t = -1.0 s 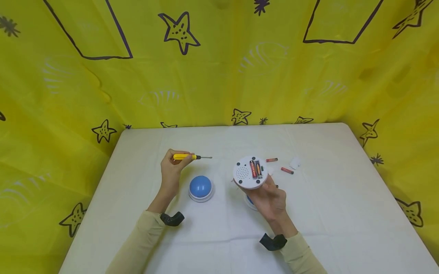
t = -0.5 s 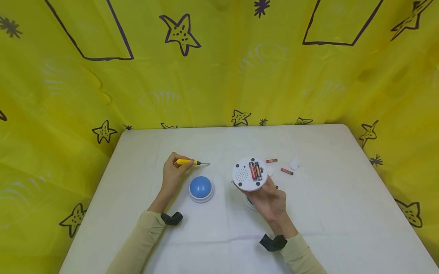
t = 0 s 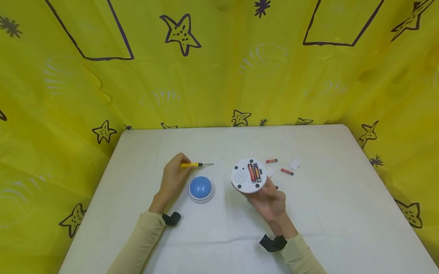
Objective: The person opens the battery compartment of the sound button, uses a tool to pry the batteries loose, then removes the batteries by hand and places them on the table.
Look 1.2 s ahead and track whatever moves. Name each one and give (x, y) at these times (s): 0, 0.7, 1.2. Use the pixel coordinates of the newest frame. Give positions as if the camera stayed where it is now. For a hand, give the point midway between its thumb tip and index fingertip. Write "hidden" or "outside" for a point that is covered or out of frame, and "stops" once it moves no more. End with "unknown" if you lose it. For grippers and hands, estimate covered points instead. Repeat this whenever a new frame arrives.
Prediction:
green and white sound button: (248, 176) (245, 180) (243, 184)
red and black battery: (252, 173) (248, 177) (246, 180)
red and black battery: (257, 172) (254, 176) (251, 180)
left hand: (194, 166) (195, 168) (205, 161)

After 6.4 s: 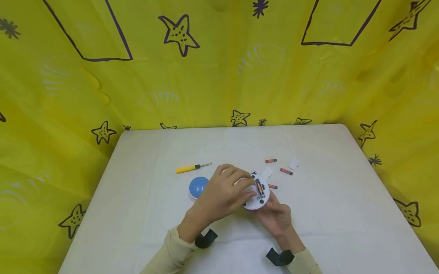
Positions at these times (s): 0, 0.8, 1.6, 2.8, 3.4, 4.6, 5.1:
green and white sound button: (254, 191) (252, 194) (252, 192) (251, 198) (252, 201) (258, 203) (265, 200)
red and black battery: (260, 187) hidden hidden hidden (253, 174) (245, 163) (243, 164)
left hand: (258, 190) (263, 195) (255, 196) (260, 193) (259, 175) (251, 163) (248, 165)
right hand: (262, 191) (259, 192) (261, 191) (259, 194) (264, 198) (271, 200) (276, 195)

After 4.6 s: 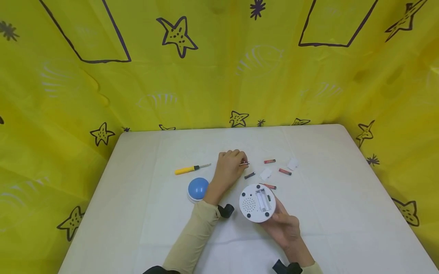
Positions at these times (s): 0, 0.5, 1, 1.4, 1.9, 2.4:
green and white sound button: (257, 203) (264, 200) (276, 196) (286, 192) (294, 196) hidden
right hand: (269, 200) (274, 196) (283, 191) (288, 189) (295, 195) unknown

